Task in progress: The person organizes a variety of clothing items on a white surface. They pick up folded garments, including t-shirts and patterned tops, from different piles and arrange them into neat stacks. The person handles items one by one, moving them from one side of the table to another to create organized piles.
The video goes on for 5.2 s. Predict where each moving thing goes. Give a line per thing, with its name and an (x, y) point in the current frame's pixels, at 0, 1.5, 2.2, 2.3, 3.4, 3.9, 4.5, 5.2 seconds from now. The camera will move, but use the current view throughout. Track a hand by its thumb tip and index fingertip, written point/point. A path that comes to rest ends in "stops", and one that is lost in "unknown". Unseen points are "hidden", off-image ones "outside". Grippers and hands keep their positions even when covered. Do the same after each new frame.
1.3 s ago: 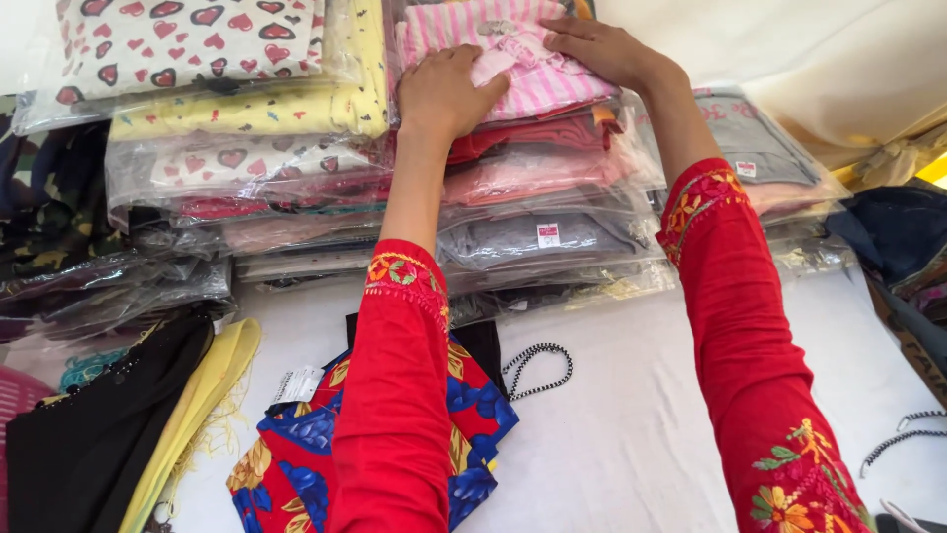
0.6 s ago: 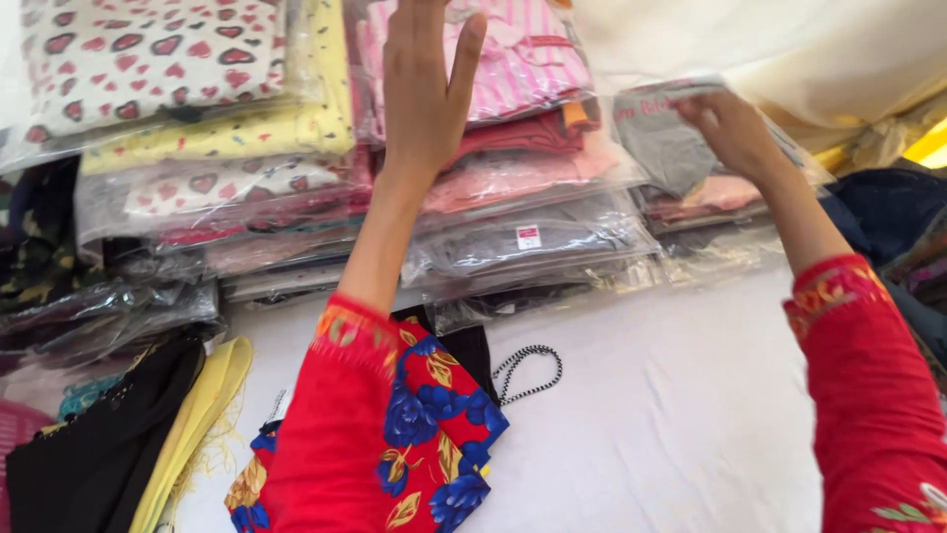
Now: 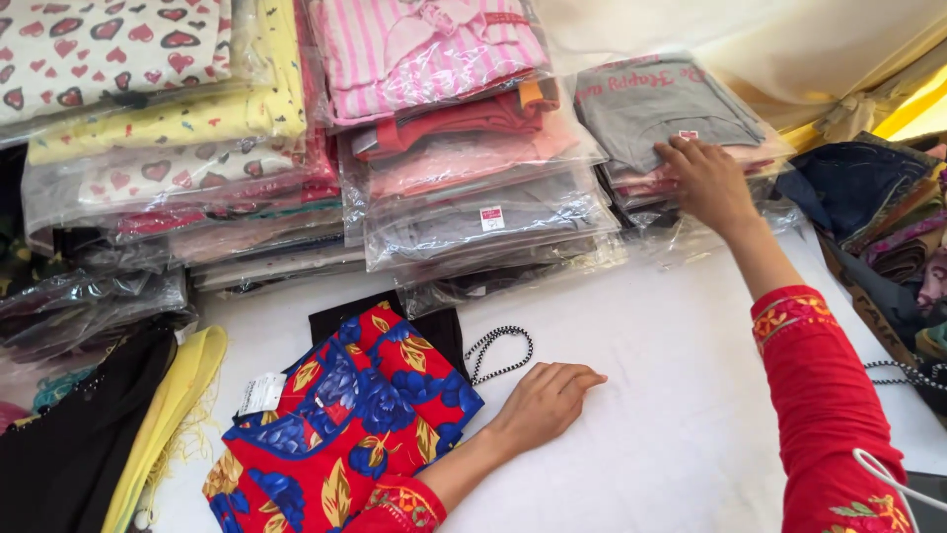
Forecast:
bundle of bagged t-shirts with light grey 'Be Happy' shirt on top: (669, 121) (670, 303) (802, 162) (780, 151) (448, 14) (458, 24) (445, 15) (418, 66)
left hand: (581, 397)/(601, 378) (596, 333)/(602, 326) (701, 232)/(685, 149) (676, 196)/(650, 108) outside unknown
right hand: (680, 190)/(664, 142) (757, 331)/(769, 325) (833, 231)/(789, 192) (828, 198)/(786, 156) outside outside outside (534, 331)/(551, 335)

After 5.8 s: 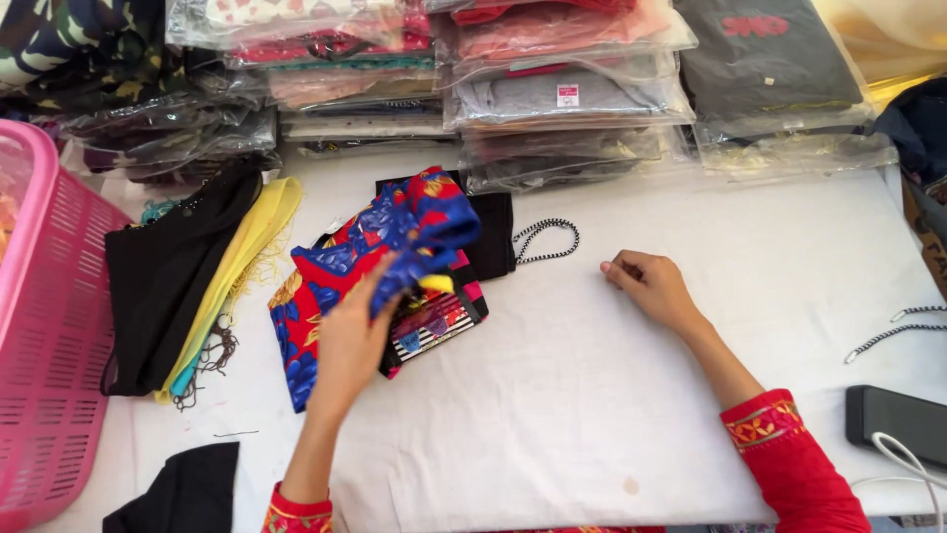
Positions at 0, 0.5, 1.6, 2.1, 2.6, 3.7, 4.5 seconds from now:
stack of folded tops with red and blue floral top: (377, 281) (393, 280) (350, 266) (352, 266) (460, 346) (496, 359) (480, 368)
left hand: (395, 300)/(387, 254) (448, 329)/(449, 283) (356, 276)/(345, 248) (369, 284)/(351, 249) (515, 389)/(525, 347) (399, 427)/(379, 412) (430, 342)/(411, 333)
right hand: (603, 268)/(613, 278) (599, 280)/(609, 286) (474, 263)/(439, 233) (482, 297)/(462, 255) (615, 297)/(541, 318) (571, 355)/(565, 330) (700, 170)/(710, 99)

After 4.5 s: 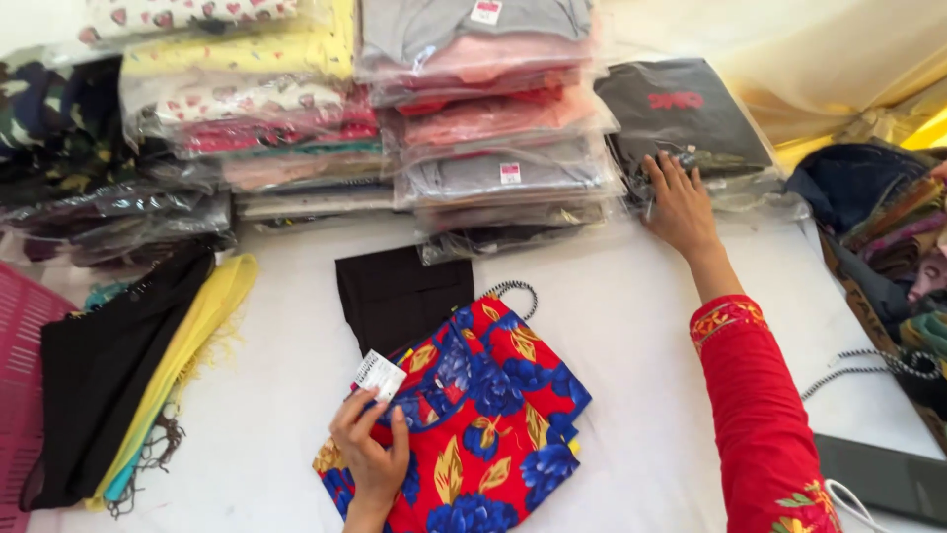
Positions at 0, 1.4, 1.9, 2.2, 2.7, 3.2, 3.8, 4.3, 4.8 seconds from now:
bundle of bagged t-shirts with dark 'OMG' shirt on top: (688, 126) (731, 241) (718, 242) (714, 267) (725, 284) (738, 317) (769, 329) (874, 293) (676, 8)
left hand: (398, 409)/(377, 403) (619, 397)/(612, 357) (662, 290)/(629, 286) (646, 295)/(636, 299) (656, 321)/(627, 300) (683, 332)/(623, 312) (691, 310)/(661, 325) (750, 315)/(755, 304) outside/(552, 9)
right hand: (646, 220)/(647, 158) (863, 213)/(837, 186) (778, 241)/(802, 222) (794, 248)/(793, 261) (800, 264)/(790, 283) (814, 307)/(795, 328) (847, 313)/(832, 327) outside outside

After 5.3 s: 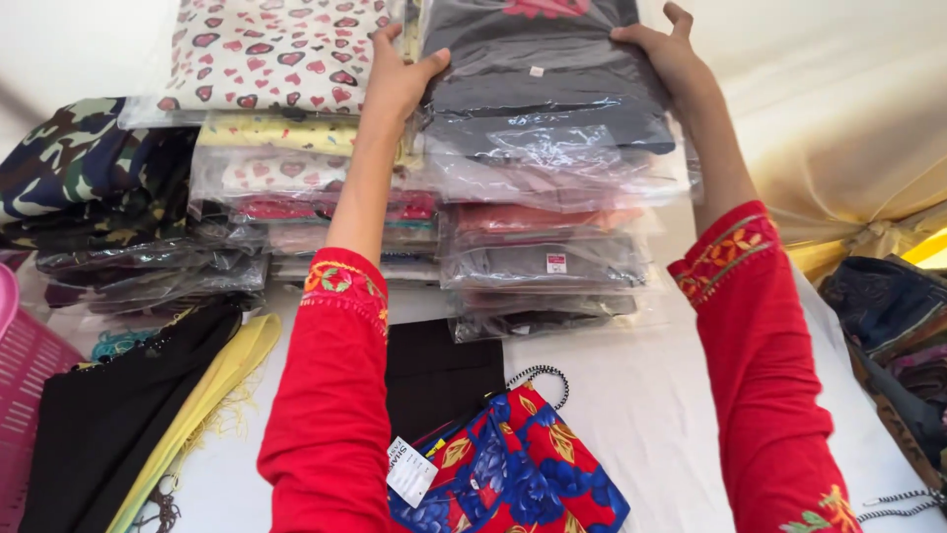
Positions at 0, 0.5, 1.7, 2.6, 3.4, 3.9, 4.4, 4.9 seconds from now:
bundle of bagged t-shirts with dark 'OMG' shirt on top: (547, 74) (558, 78) (559, 128) stops
stack of folded tops with red and blue floral top: (500, 481) (500, 481) (500, 481) (477, 519) (545, 515) (716, 457) (781, 195) (681, 244)
left hand: (445, 47)/(408, 20) (457, 52)/(444, 50) (333, 518)/(298, 502) outside/(378, 525) (482, 525)/(429, 497) (654, 455)/(647, 431) (728, 195)/(691, 173) (723, 413)/(734, 370)
right hand: (618, 30)/(656, 10) (672, 13)/(665, 35) (643, 370)/(642, 356) (533, 450)/(531, 416) (579, 467)/(566, 412) (744, 426)/(736, 386) (822, 196)/(820, 176) (710, 242)/(755, 218)

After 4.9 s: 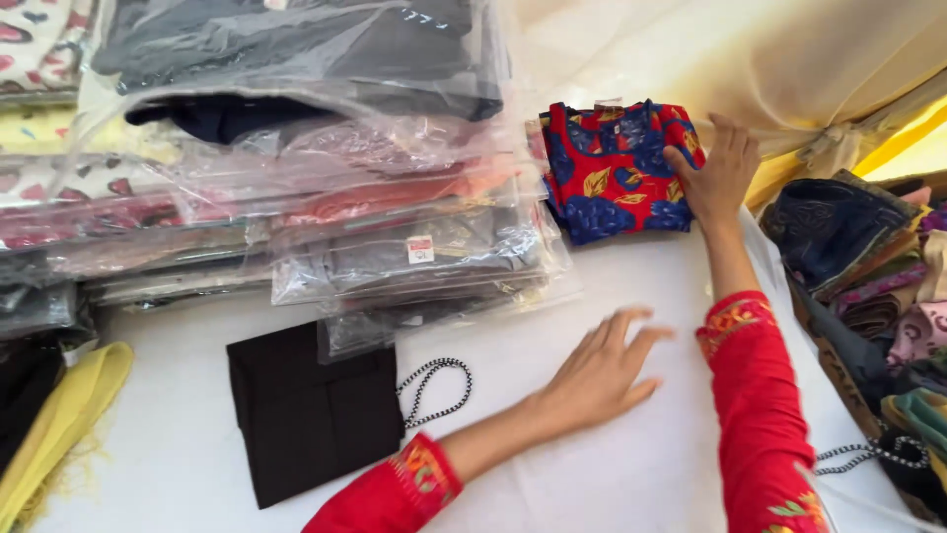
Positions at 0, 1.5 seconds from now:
stack of folded tops with red and blue floral top: (618, 170) (649, 185)
left hand: (657, 383)/(666, 332) (304, 430)/(247, 402)
right hand: (655, 161)/(707, 123) (419, 393)/(434, 346)

